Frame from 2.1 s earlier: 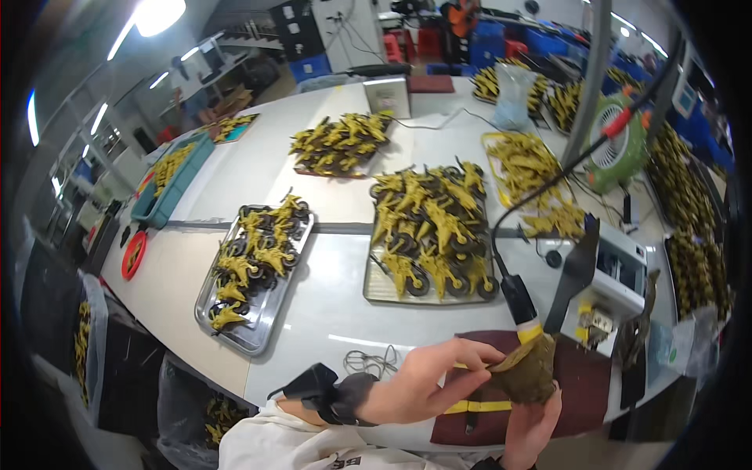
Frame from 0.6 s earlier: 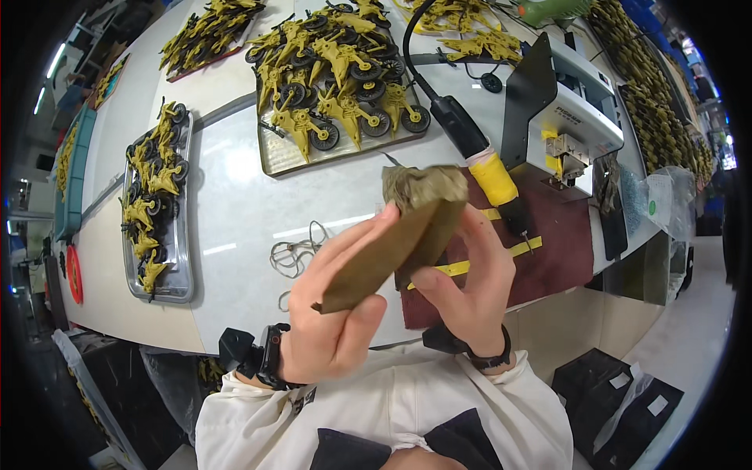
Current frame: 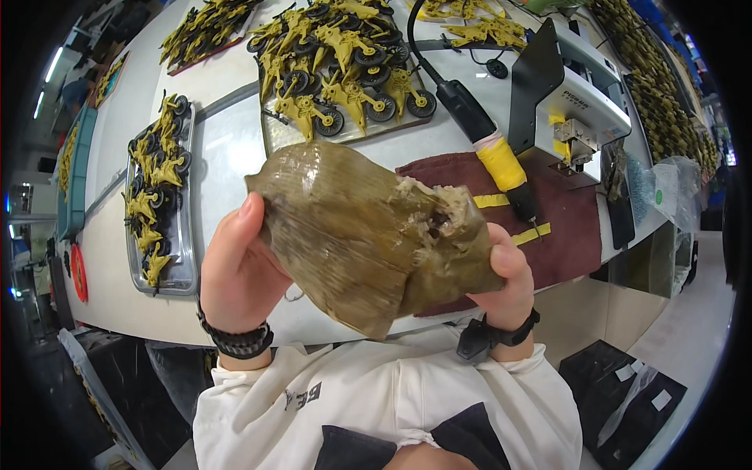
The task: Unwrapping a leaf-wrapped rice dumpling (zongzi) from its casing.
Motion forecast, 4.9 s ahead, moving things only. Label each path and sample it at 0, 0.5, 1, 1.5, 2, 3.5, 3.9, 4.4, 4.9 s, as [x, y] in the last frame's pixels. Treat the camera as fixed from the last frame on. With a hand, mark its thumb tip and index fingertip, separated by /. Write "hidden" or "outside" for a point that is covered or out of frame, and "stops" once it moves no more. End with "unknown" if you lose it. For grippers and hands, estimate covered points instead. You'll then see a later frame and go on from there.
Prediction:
leaf-wrapped rice dumpling (zongzi): [388, 241] [390, 249] [382, 211] [407, 238] [404, 240] [376, 247] [384, 234] [346, 252] [297, 446]
left hand: [232, 203]/[289, 178] [244, 192]/[294, 170] [348, 291]/[358, 265] [321, 240]/[357, 242] [314, 231]/[361, 224] [279, 230]/[342, 205] [315, 230]/[367, 213] [283, 238]/[317, 210] [161, 417]/[241, 389]
right hand: [489, 253]/[436, 231] [507, 275]/[440, 244] [491, 257]/[443, 223] [507, 257]/[443, 229] [503, 248]/[442, 224] [486, 294]/[446, 242] [468, 229]/[440, 207] [462, 266]/[429, 228] [522, 391]/[402, 304]

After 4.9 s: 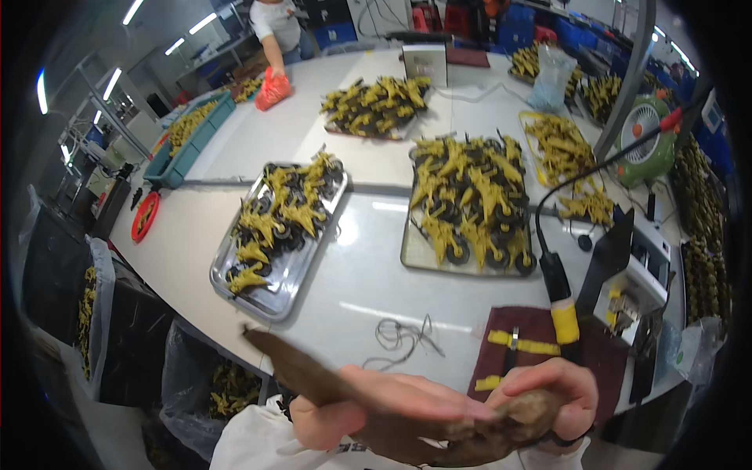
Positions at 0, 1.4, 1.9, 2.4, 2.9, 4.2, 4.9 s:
leaf-wrapped rice dumpling (zongzi): [452, 437] [458, 368] [517, 430] [535, 447] [481, 384] [522, 411] [528, 446]
left hand: [369, 407]/[447, 397] [393, 340]/[439, 329] [424, 422]/[453, 431] [463, 462]/outside [419, 378]/[459, 369] [455, 401]/[474, 420] [451, 452]/[470, 459]
right hand: [565, 415]/[516, 379] [551, 382]/[515, 355] [558, 436]/[504, 422] [565, 453]/outside [565, 393]/[523, 390] [568, 415]/[519, 401] [566, 437]/[522, 437]

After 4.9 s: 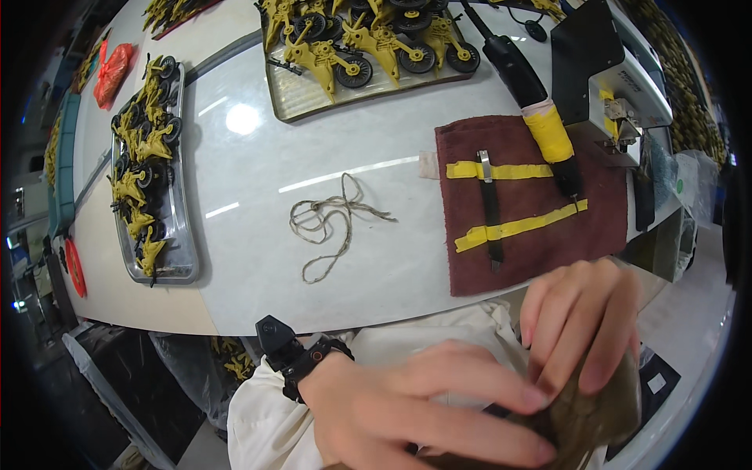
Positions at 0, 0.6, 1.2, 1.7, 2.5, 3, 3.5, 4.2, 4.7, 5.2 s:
leaf-wrapped rice dumpling (zongzi): [587, 417] [578, 434] [473, 310] [446, 220] [541, 251] [556, 274] [551, 267] [549, 255] [527, 244] [532, 276]
left hand: outside/[495, 465] outside [330, 386]/[492, 276] [331, 231]/[392, 179] [502, 332]/[526, 283] [495, 335]/[530, 328] [508, 351]/[521, 320] [503, 327]/[509, 291] [498, 338]/[506, 323] [523, 345]/[485, 323]
right hand: [634, 364]/[570, 380] [627, 383]/[573, 417] [642, 286]/[549, 240] [590, 201]/[537, 143] [501, 213]/[537, 145] [537, 215]/[542, 158] [584, 209]/[547, 148] [547, 211]/[495, 164] unknown

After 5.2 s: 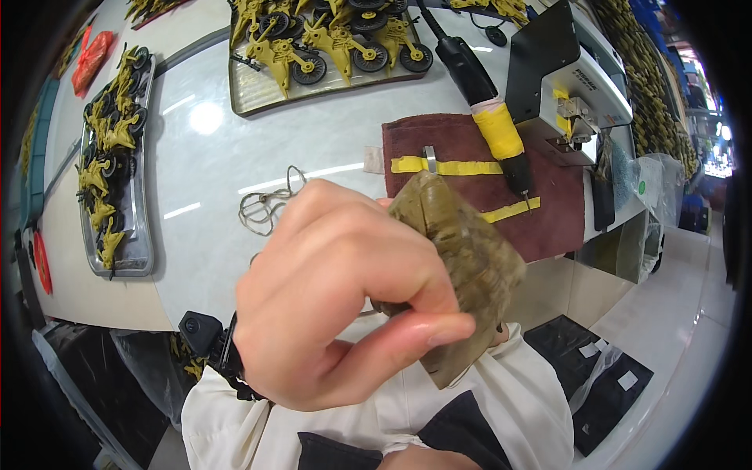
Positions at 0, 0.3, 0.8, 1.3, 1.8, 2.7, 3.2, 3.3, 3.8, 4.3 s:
leaf-wrapped rice dumpling (zongzi): [468, 258] [470, 238] [462, 240] [441, 188] [469, 186] [542, 312] [517, 239] [536, 235] [464, 198] [453, 196]
left hand: [451, 324]/[405, 296] [454, 276]/[419, 259] [439, 232]/[396, 221] [434, 231]/[418, 220] [388, 237]/[342, 223] outside [243, 402]/[284, 357] [242, 317]/[281, 282] [194, 213]/[231, 214] [188, 191]/[215, 192]
right hand: [454, 233]/[390, 207] [413, 307]/[372, 252] [469, 258]/[413, 211] [486, 239]/[416, 193] [526, 215]/[431, 169] [649, 350]/[592, 328] [619, 239]/[486, 195] [615, 241]/[520, 168] [602, 218]/[506, 142] unknown

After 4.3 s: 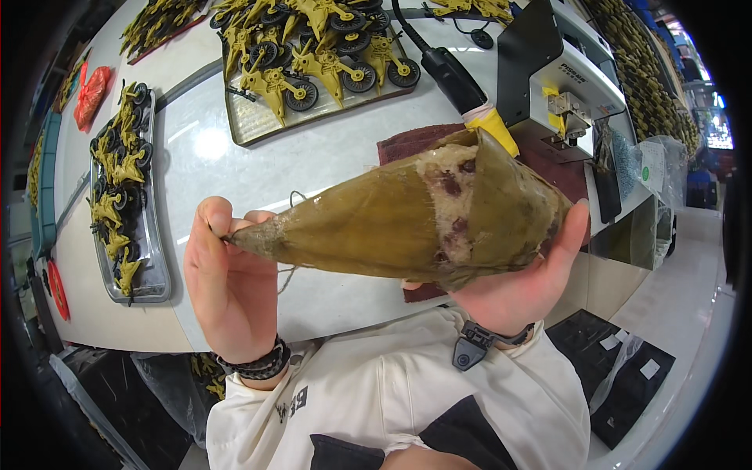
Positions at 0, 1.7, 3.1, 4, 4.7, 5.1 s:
leaf-wrapped rice dumpling (zongzi): [441, 214] [427, 201] [339, 182] [358, 179] [354, 168] [340, 164]
left hand: [196, 232]/[220, 231] [331, 246]/[330, 175] [298, 233]/[297, 169] [259, 224]/[290, 173] [284, 225]/[302, 176] unknown

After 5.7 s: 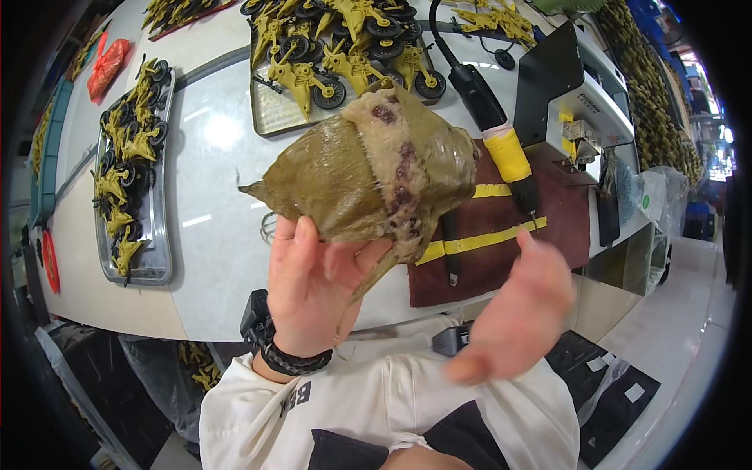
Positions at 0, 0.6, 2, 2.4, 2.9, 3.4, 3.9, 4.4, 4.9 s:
leaf-wrapped rice dumpling (zongzi): [376, 170] [423, 191] [460, 180] [459, 187] [448, 190] [435, 202] [426, 202] [410, 209] [447, 206]
left hand: [309, 222]/[330, 170] [349, 236]/[361, 174] [389, 240]/[390, 256] [387, 225]/[393, 246] [376, 222]/[403, 182] [361, 237]/[380, 164] [333, 231]/[371, 166] [304, 247]/[355, 161] [355, 237]/[379, 176]
right hand: [476, 351]/[496, 291] [503, 214]/[450, 166] [529, 225]/[498, 180] [529, 240]/[491, 170] [539, 238]/[489, 170] [546, 212]/[464, 159] [536, 209]/[452, 165] [527, 220]/[435, 168] [555, 238]/[479, 183]

